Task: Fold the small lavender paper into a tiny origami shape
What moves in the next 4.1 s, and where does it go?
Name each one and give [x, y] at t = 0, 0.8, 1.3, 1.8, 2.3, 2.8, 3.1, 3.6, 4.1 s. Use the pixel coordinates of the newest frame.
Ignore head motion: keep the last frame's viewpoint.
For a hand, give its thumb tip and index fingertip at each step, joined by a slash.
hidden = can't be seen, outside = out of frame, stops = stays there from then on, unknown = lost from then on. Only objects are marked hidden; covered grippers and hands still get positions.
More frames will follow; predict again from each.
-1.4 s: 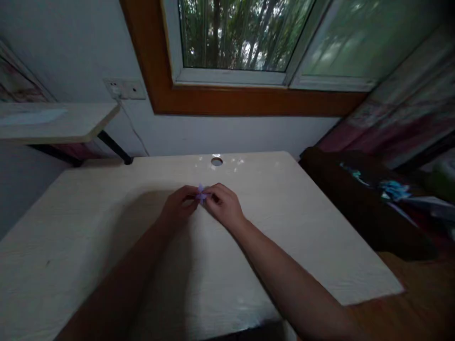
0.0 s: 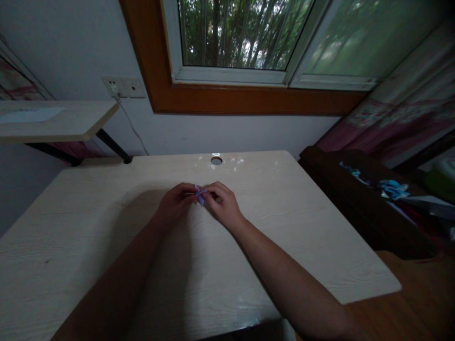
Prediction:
right hand: [204, 195]/[202, 194] [204, 194]/[203, 194] [204, 199]/[199, 198] [205, 199]/[201, 196] [206, 197]/[203, 194] [205, 197]/[202, 195] [206, 193]/[206, 189] [203, 195]/[205, 183] [203, 195]/[201, 192]

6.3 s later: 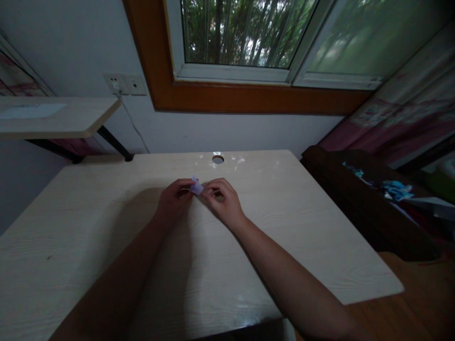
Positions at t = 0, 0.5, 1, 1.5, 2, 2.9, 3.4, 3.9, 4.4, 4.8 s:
small lavender origami paper: [196, 188] [199, 193] [201, 192] [200, 191] [201, 191] [203, 192] [204, 192] [201, 196] stops
left hand: [194, 193]/[194, 184] [197, 197]/[198, 188] [199, 197]/[199, 188] [199, 195]/[198, 190] [197, 193]/[195, 191] [201, 198]/[199, 190] [201, 199]/[200, 191] [196, 193]/[200, 190] [199, 196]/[197, 196] [197, 196]/[195, 194]

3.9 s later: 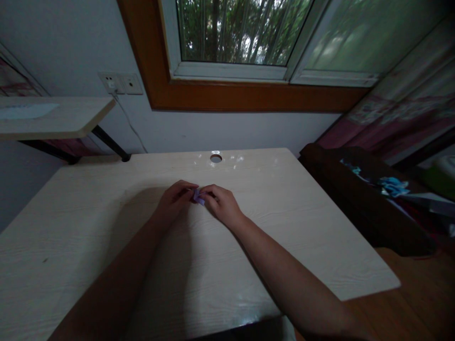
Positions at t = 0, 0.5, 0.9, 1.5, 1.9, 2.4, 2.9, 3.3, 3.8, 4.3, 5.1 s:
left hand: [193, 193]/[198, 190] [196, 196]/[195, 195] [195, 196]/[193, 193] [192, 193]/[191, 188] [196, 195]/[194, 188] [196, 195]/[194, 186] [198, 195]/[197, 189] [203, 207]/[205, 195] [198, 199]/[199, 193] stops

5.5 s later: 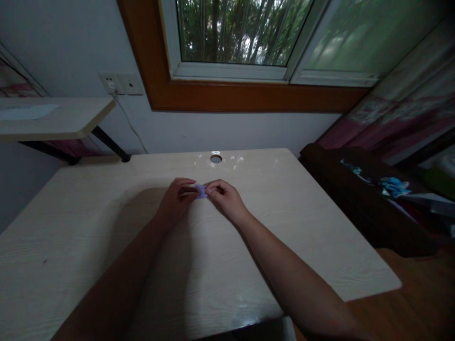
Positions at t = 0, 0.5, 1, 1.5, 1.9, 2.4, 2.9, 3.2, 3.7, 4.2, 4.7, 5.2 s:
right hand: [207, 191]/[207, 191] [204, 194]/[204, 194] [203, 197]/[206, 186] [202, 196]/[204, 191] [203, 196]/[204, 194] [204, 195]/[203, 191] [203, 194]/[202, 194] [202, 195]/[203, 191] [203, 194]/[204, 192] [204, 193]/[203, 193] [200, 196]/[199, 192] [201, 197]/[196, 197]

